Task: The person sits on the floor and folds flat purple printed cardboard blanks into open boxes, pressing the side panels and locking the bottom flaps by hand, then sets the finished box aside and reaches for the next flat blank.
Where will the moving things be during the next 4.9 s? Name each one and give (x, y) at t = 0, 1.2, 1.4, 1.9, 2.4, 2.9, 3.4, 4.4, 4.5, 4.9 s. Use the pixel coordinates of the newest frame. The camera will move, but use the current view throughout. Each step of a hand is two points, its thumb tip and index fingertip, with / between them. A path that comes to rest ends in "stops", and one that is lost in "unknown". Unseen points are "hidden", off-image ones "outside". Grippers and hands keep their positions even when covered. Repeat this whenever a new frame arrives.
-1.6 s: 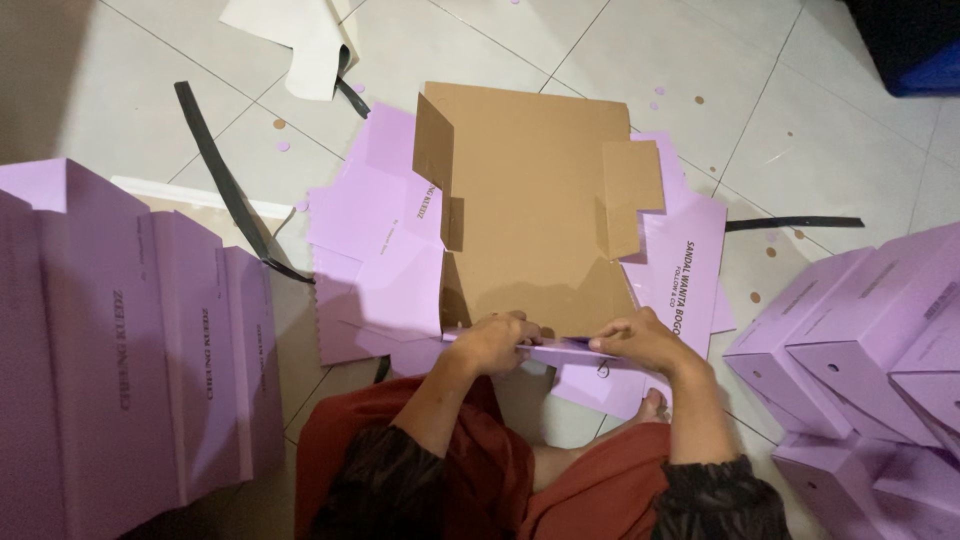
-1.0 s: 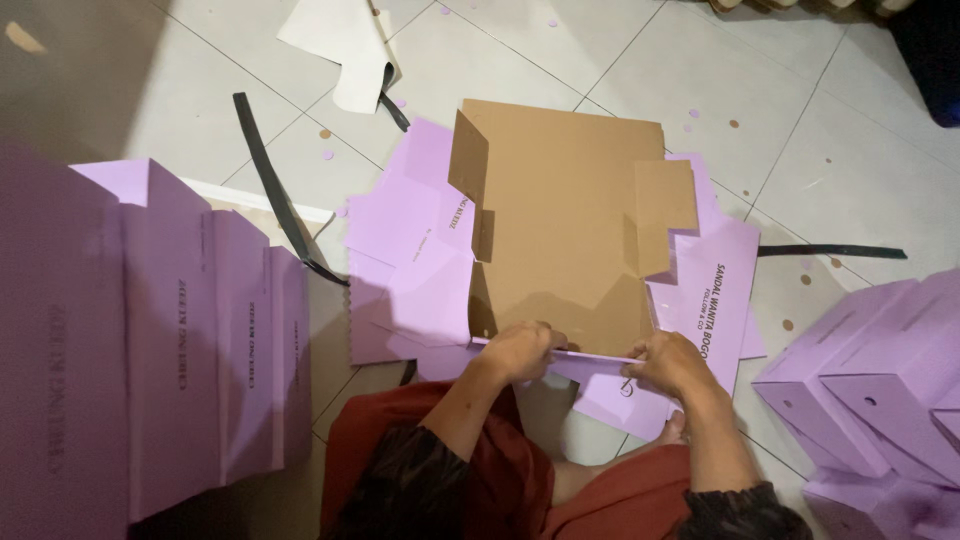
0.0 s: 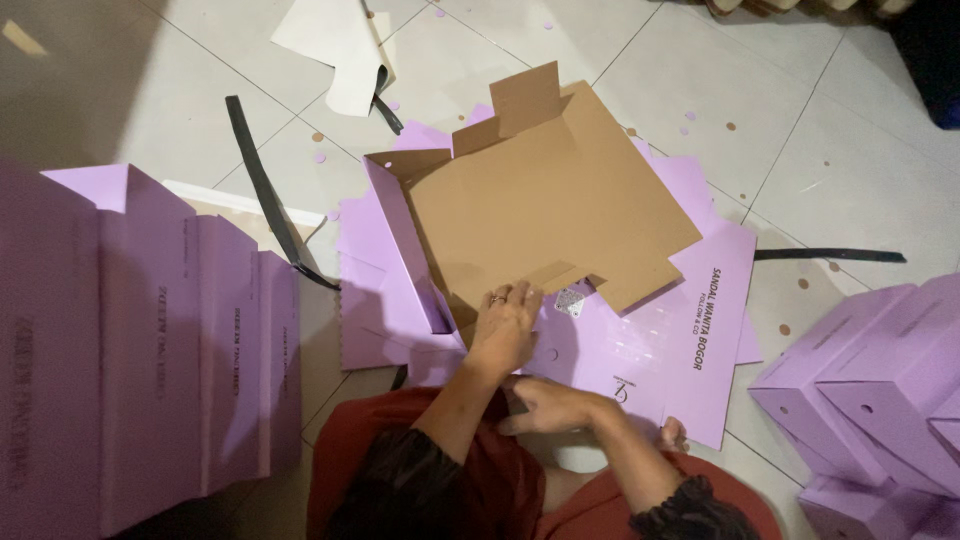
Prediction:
purple and brown cardboard box blank: (533, 218) (553, 274) (553, 273) (553, 269) (553, 269) (549, 272) (560, 243) (542, 247) (543, 247) (538, 237)
left hand: (532, 328)/(534, 294) (519, 337)/(523, 317) (520, 338)/(522, 317) (524, 343)/(545, 330) (524, 347)/(538, 342) (526, 344)/(532, 345) (548, 329)/(554, 321) (529, 309)/(533, 310) (528, 310)/(531, 311) (530, 321)/(531, 320)
right hand: (509, 425)/(501, 397) (553, 348)/(582, 312) (583, 413)/(593, 322) (620, 372)/(626, 351) (606, 331)/(648, 287) (614, 325)/(661, 303) (612, 295)/(606, 285) (544, 352)/(556, 368) (546, 349)/(555, 375) (574, 355)/(592, 352)

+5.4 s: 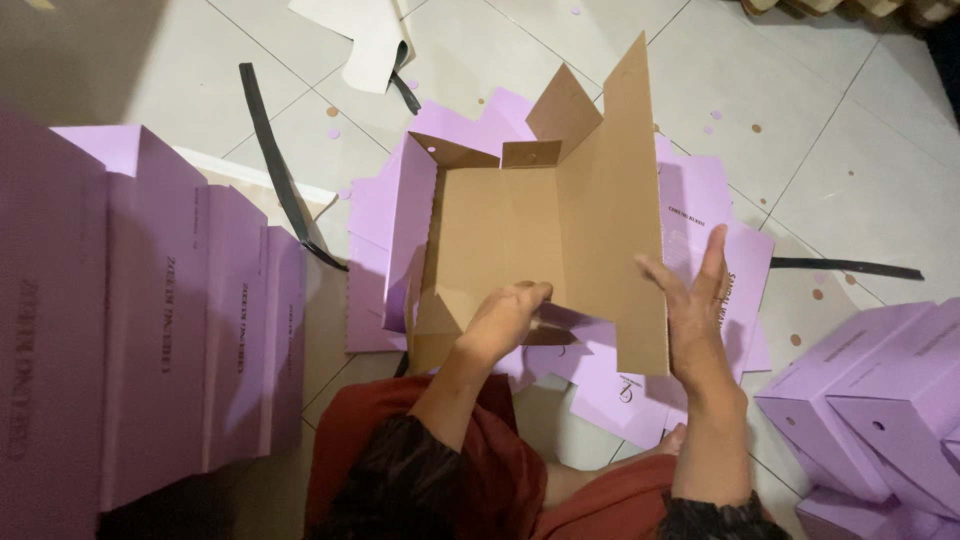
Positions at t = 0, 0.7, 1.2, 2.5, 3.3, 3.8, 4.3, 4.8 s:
purple and brown cardboard box blank: (552, 233) (519, 274) (534, 276) (653, 274) (585, 248) (583, 246) (551, 250) (554, 230)
left hand: (533, 308)/(540, 302) (443, 231)/(414, 191) (440, 258)/(425, 216) (591, 340)/(581, 301) (595, 338)/(596, 307) (583, 340)/(595, 282) (571, 334)/(566, 320) (567, 308)/(594, 286)
right hand: (658, 286)/(698, 253) (531, 419)/(535, 414) (533, 426)/(533, 404) (890, 381)/(910, 363) (679, 307)/(761, 255) (637, 322)/(663, 266) (594, 340)/(649, 265) (588, 315)/(677, 279)

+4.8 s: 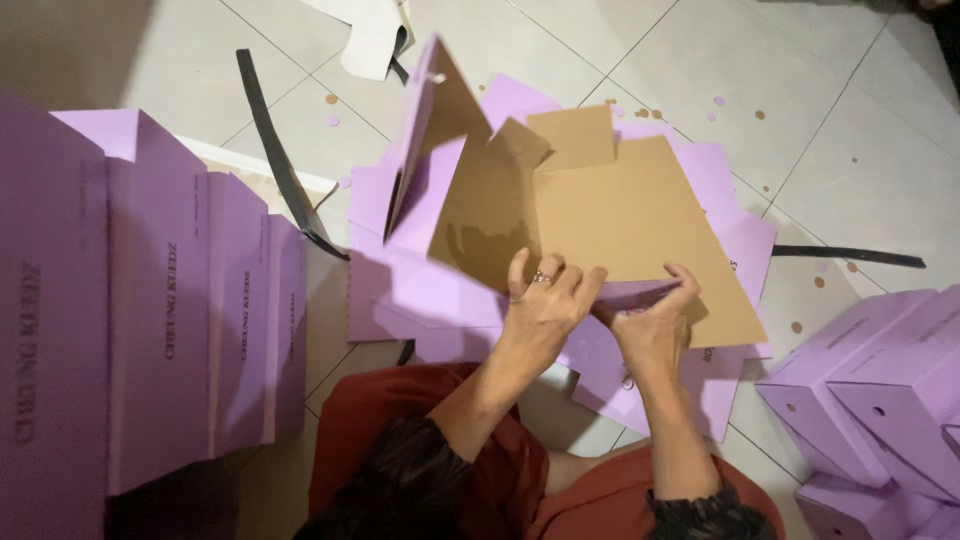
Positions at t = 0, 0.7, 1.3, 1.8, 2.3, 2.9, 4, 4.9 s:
purple and brown cardboard box blank: (555, 218) (583, 208) (583, 221) (589, 218) (591, 209) (597, 191) (641, 215) (657, 249)
left hand: (569, 295)/(595, 273) (429, 232)/(384, 245) (468, 220)/(479, 220) (515, 226)/(498, 216) (553, 265)/(529, 242) (559, 298)/(512, 249) (542, 259)/(493, 215) (575, 316)/(572, 247)
right hand: (590, 303)/(679, 266) (682, 273)/(737, 269) (679, 292)/(717, 273) (668, 290)/(706, 276) (662, 281)/(753, 261) (637, 301)/(662, 257) (581, 342)/(577, 310) (568, 347)/(570, 318)

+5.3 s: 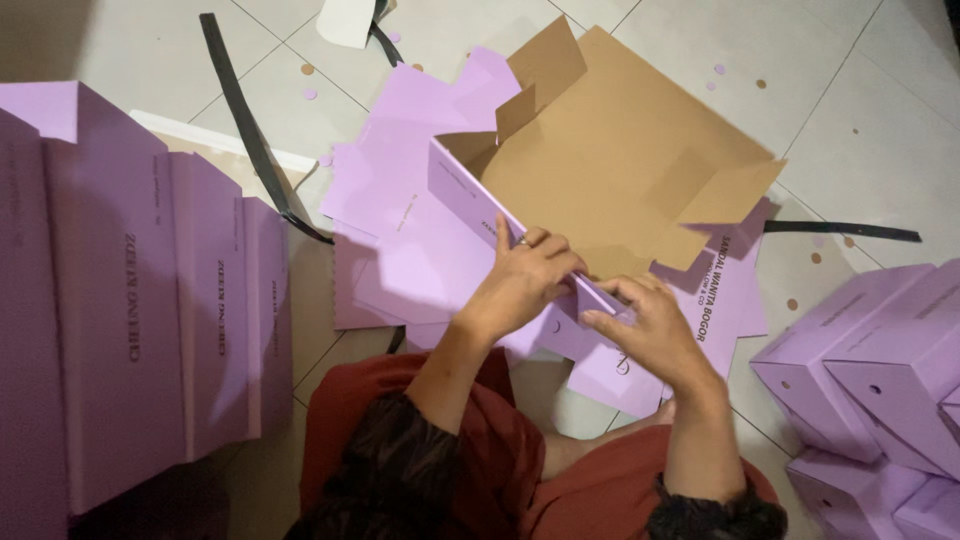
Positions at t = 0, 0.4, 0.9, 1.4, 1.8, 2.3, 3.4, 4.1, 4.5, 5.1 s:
purple and brown cardboard box blank: (600, 177) (596, 166) (595, 146) (601, 155) (642, 228) (624, 233) (642, 208) (590, 219) (568, 230) (597, 205)
left hand: (566, 292)/(576, 276) (563, 290)/(563, 282) (563, 291)/(562, 270) (527, 302)/(505, 263) (489, 331)/(474, 281) (483, 336)/(468, 288) (599, 293)/(589, 260) (427, 200)/(426, 160) (437, 216)/(449, 168) (486, 212)/(480, 162)
right hand: (587, 317)/(593, 294) (596, 323)/(593, 302) (589, 305)/(597, 268) (673, 270)/(733, 224) (630, 289)/(646, 275) (655, 297)/(677, 269) (698, 277)/(708, 266) (673, 291)/(678, 245) (713, 312)/(705, 243) (694, 295)/(713, 229)

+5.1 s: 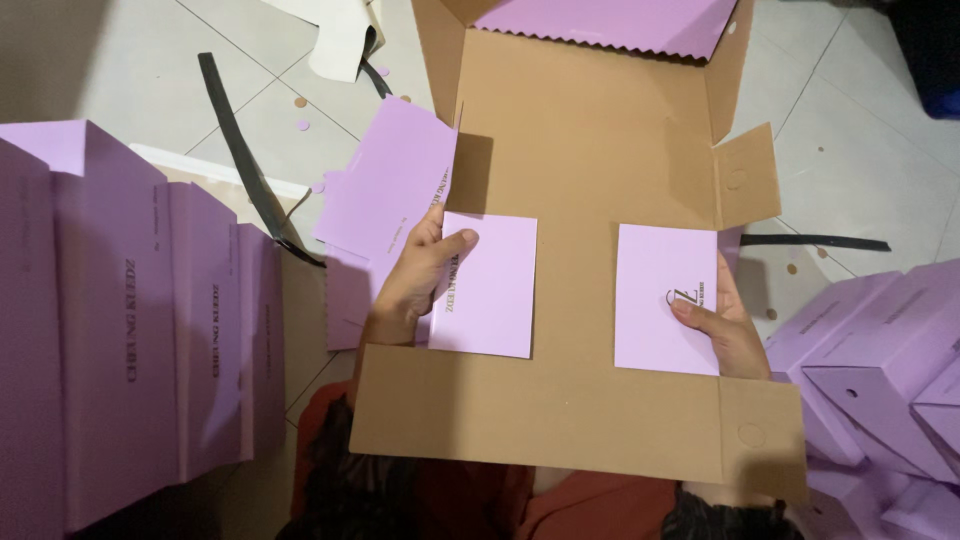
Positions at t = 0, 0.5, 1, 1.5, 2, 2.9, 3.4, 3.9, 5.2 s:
purple and brown cardboard box blank: (578, 225) (577, 209) (567, 221) (558, 226) (557, 219) (559, 194) (561, 194) (546, 198) (561, 189)
left hand: (472, 234)/(466, 187) (471, 212)/(471, 186) (436, 208)/(442, 214) (514, 366)/(539, 310) (511, 363)/(527, 313) (519, 300)/(530, 301) (517, 304)/(530, 302) (477, 312)/(482, 303) (531, 291)/(540, 286)
right hand: (673, 308)/(688, 245) (811, 289)/(750, 262) (695, 322)/(690, 302) (584, 360)/(594, 302) (580, 367)/(567, 309) (590, 311)/(593, 313) (584, 314)/(569, 307) (596, 309)/(584, 291) (560, 311)/(575, 292)

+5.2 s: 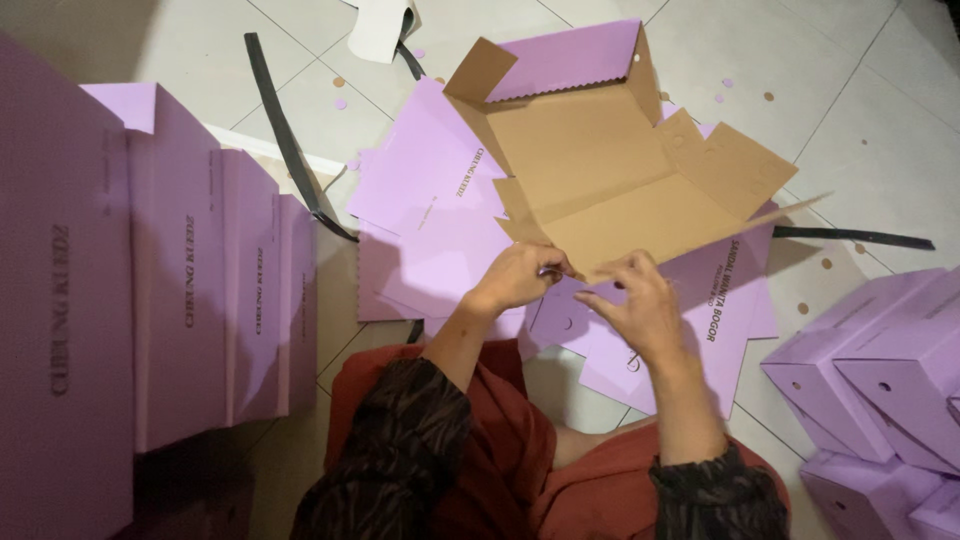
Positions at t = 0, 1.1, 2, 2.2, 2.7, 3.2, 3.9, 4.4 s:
purple and brown cardboard box blank: (593, 172) (562, 171) (540, 168) (544, 164) (556, 175) (548, 173) (552, 176) (563, 179)
left hand: (557, 275)/(567, 270) (580, 301)/(586, 297) (540, 281)/(541, 251) (535, 264)/(543, 259) (556, 282)/(556, 275) (555, 281)/(559, 282) (487, 229)/(458, 207) (509, 235)/(503, 213)
right hand: (587, 295)/(603, 276) (601, 286)/(604, 282) (573, 315)/(570, 298) (581, 298)/(582, 281) (567, 304)/(574, 297) (575, 316)/(580, 302) (575, 308)/(581, 307) (572, 320)/(554, 287)

